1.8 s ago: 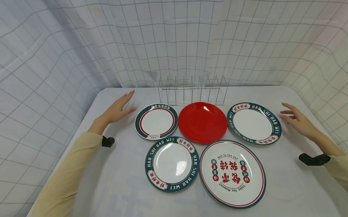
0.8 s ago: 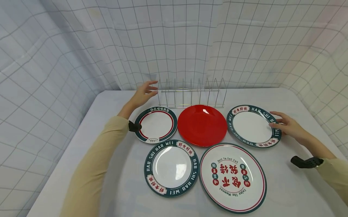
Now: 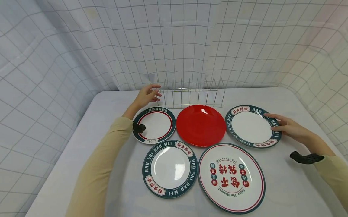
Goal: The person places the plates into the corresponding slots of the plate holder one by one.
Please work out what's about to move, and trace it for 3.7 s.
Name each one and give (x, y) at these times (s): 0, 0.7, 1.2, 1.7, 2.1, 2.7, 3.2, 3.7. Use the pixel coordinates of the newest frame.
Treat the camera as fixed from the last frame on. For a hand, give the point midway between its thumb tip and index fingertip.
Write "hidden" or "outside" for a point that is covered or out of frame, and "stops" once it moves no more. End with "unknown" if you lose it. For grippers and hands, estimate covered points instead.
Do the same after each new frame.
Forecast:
white plate with teal lettered rim: (253, 126) (253, 125) (254, 127) (254, 128) (256, 127) (260, 125) (261, 121) (255, 115)
right hand: (260, 121) (261, 117) (263, 118) (264, 121) (270, 118) (275, 117) (279, 111) (272, 104)

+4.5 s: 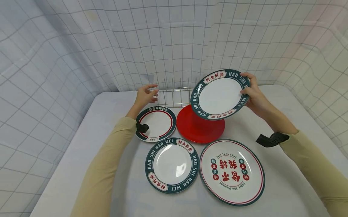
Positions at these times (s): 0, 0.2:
white plate with teal lettered rim: (220, 95) (214, 91)
right hand: (235, 82) (228, 77)

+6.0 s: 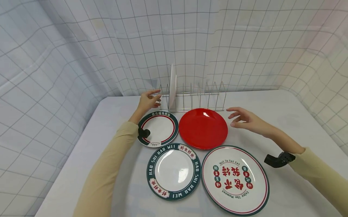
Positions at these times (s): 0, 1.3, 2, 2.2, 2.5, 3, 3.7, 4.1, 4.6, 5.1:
large white plate with red Chinese characters: (235, 180) (235, 180) (237, 179) (237, 179) (238, 178) (238, 180) (243, 173) (248, 167) (242, 143) (231, 121)
right hand: (223, 118) (239, 158) (240, 159) (240, 158) (240, 157) (242, 160) (251, 154) (258, 148) (256, 132) (245, 113)

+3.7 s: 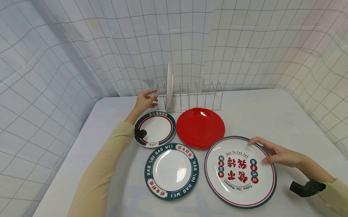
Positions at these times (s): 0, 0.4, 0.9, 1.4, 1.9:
large white plate with red Chinese characters: (240, 172) (245, 165) (239, 142) (228, 120) (216, 106)
right hand: (248, 153) (255, 146) (253, 131) (242, 112) (227, 98)

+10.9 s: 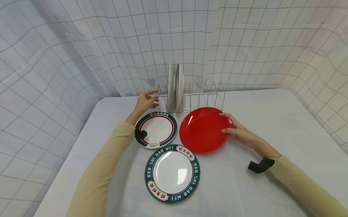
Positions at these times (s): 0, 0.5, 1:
red plate: (205, 130) (211, 128) (218, 120)
right hand: (214, 123) (221, 120) (228, 112)

